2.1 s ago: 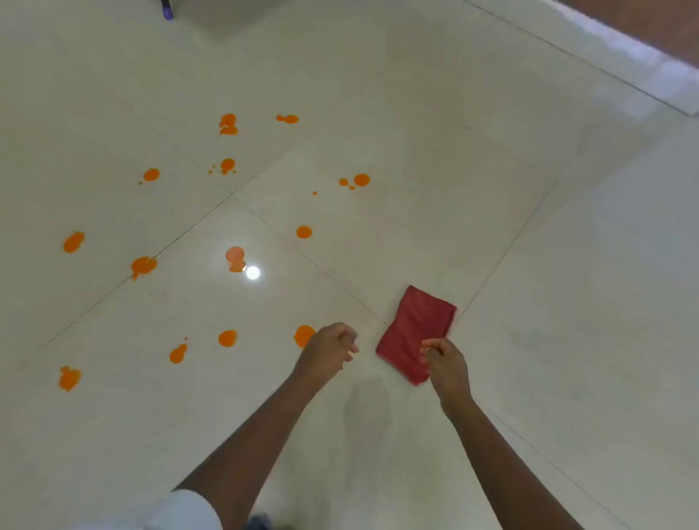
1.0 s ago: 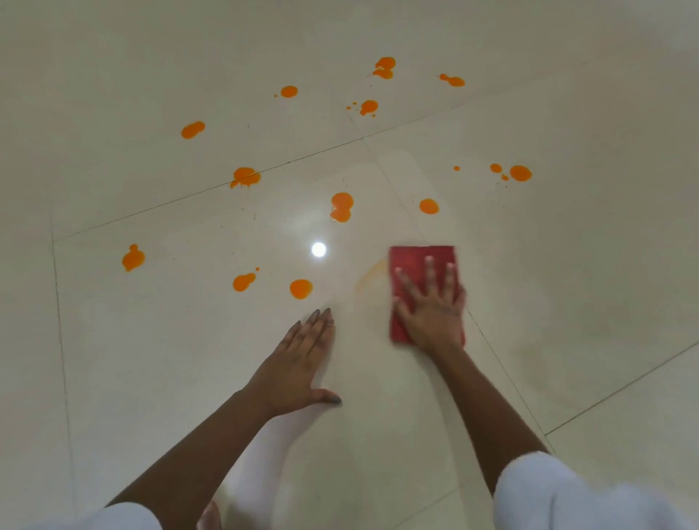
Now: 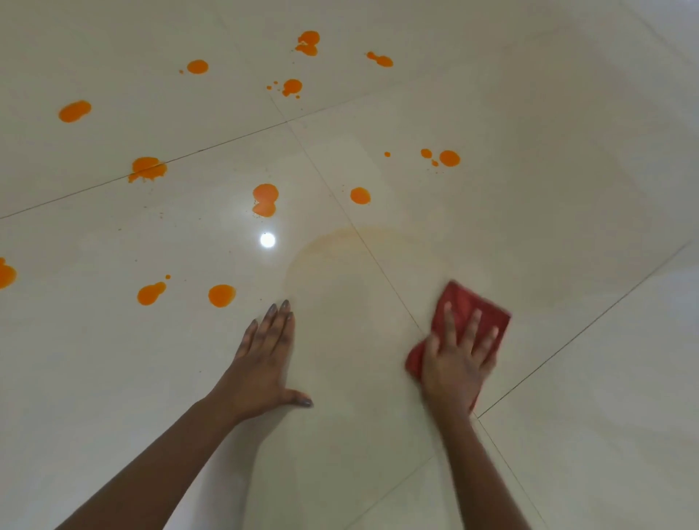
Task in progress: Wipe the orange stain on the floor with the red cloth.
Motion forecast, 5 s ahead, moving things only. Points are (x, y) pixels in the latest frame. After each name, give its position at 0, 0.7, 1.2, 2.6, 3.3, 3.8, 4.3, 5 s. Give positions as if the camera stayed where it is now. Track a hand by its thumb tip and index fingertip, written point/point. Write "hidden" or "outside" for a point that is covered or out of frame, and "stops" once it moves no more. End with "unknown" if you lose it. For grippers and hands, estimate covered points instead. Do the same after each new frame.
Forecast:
red cloth: (459, 346) (303, 314) (265, 285) (219, 274) (144, 341) (191, 338) (189, 364) (246, 436)
left hand: (320, 394)/(291, 314) (247, 394)/(201, 329) (201, 421)/(148, 351) (132, 426)/(54, 362) (106, 438)/(36, 371) (109, 507)/(39, 430) outside (156, 515)/(86, 432)
right hand: (433, 334)/(450, 304) (271, 316)/(271, 287) (235, 291)/(229, 262) (182, 271)/(187, 239) (101, 367)/(91, 333) (151, 358)/(151, 322) (140, 382)/(143, 340) (216, 463)/(201, 416)

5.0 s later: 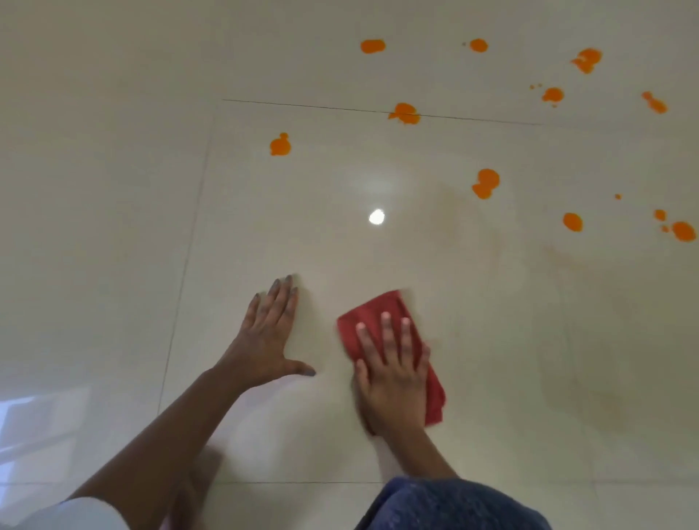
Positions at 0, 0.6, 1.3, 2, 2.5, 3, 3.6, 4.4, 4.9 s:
red cloth: (392, 363) (525, 345) (493, 297) (417, 227) (303, 168) (314, 138) (313, 152) (333, 142) (357, 192)
left hand: (323, 372)/(295, 286) (394, 367)/(368, 283) (382, 294)/(405, 234) (325, 243)/(342, 188) (265, 212)/(235, 165) (257, 194)/(219, 136) (263, 195)/(226, 153) (257, 190)/(214, 133) (309, 194)/(284, 138)
right hand: (361, 367)/(366, 325) (495, 330)/(505, 299) (471, 290)/(461, 256) (385, 226)/(388, 195) (257, 168)/(250, 152) (278, 130)/(270, 113) (285, 130)/(286, 116) (308, 118)/(311, 98) (325, 172)/(335, 151)

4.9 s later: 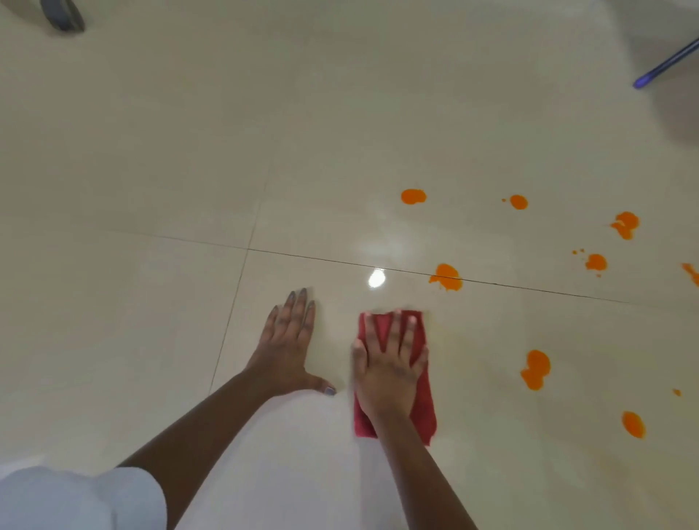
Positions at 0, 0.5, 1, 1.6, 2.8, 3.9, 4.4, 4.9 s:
red cloth: (394, 375) (346, 364) (446, 320) (465, 295) (419, 260) (408, 189) (409, 181) (349, 238)
left hand: (343, 389)/(317, 302) (326, 408)/(310, 305) (375, 374)/(368, 287) (373, 350)/(368, 286) (378, 259)/(345, 193) (343, 240)/(298, 190) (329, 243)/(286, 184) (288, 269)/(233, 221)
right hand: (360, 346)/(371, 316) (334, 377)/(332, 380) (410, 315)/(414, 284) (437, 278)/(445, 255) (392, 245)/(387, 225) (389, 172)/(392, 148) (395, 160)/(400, 142) (322, 222)/(325, 202)

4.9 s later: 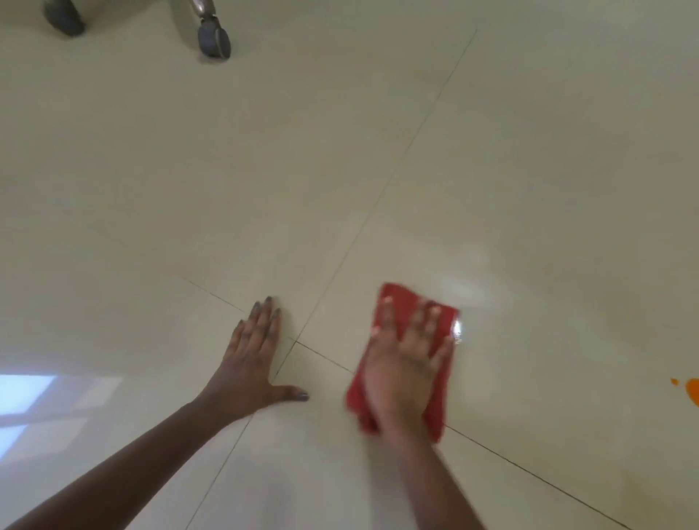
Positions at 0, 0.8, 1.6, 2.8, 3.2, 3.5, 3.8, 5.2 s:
red cloth: (404, 362) (337, 335) (542, 519) outside outside outside outside outside
left hand: (314, 395)/(277, 306) (270, 427)/(228, 337) (444, 515)/(433, 398) outside/(577, 519) outside/(577, 503) outside/(594, 502) outside/(601, 500) outside
right hand: (377, 332)/(389, 304) (309, 314)/(316, 283) (521, 481)/(532, 447) outside outside outside outside outside

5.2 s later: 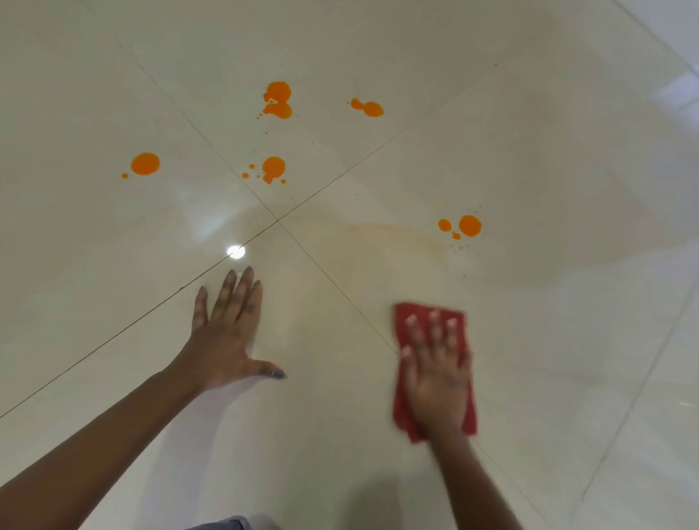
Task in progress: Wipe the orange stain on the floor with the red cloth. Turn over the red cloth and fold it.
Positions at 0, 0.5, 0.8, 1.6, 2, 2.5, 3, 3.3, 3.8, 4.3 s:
red cloth: (434, 372) (486, 348) (398, 373) (340, 305) (373, 278) (394, 241) (402, 249) (379, 275) (407, 274) (478, 178)
left hand: (290, 369)/(257, 285) (337, 375)/(309, 296) (300, 359)/(267, 283) (276, 345)/(241, 267) (292, 306)/(285, 241) (319, 300)/(303, 251) (318, 289)/(311, 245) (317, 260)/(332, 255) (382, 226)/(392, 246) (400, 130)/(435, 130)
right hand: (408, 353)/(416, 317) (469, 322)/(487, 299) (371, 355)/(369, 319) (317, 286)/(310, 257) (356, 253)/(367, 221) (369, 221)/(372, 192) (377, 232)/(382, 206) (339, 303)/(359, 293) (427, 250)/(422, 250) (548, 82)/(528, 88)

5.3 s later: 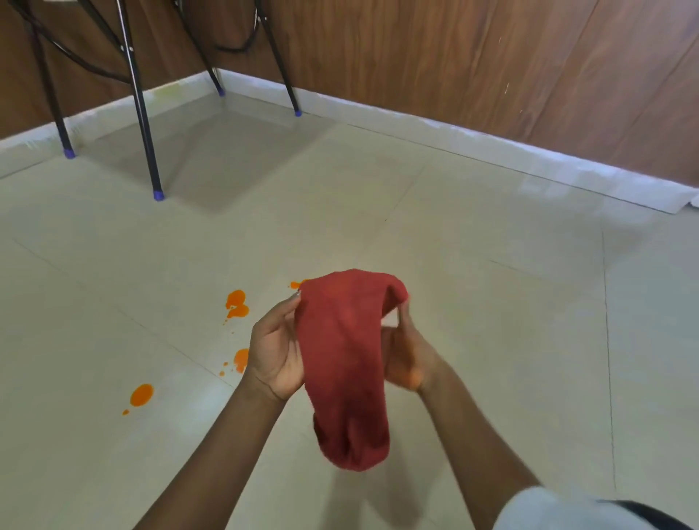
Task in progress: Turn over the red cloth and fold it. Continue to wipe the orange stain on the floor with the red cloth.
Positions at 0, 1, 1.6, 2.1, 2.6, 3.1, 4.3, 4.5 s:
red cloth: (347, 361) (340, 326) (329, 317) (329, 453) (336, 427) (418, 416) (366, 399) (431, 377)
left hand: (312, 297)/(328, 290) (297, 305)/(291, 268) (276, 296)/(276, 294) (287, 435)/(284, 438) (282, 426)/(274, 408) (352, 410)/(331, 355) (351, 407)/(323, 342) (343, 416)/(320, 361)
right hand: (407, 288)/(346, 314) (389, 308)/(392, 290) (392, 284)/(382, 282) (374, 416)/(366, 416) (317, 457)/(306, 433) (395, 401)/(398, 375) (342, 393)/(342, 367) (410, 362)/(416, 342)

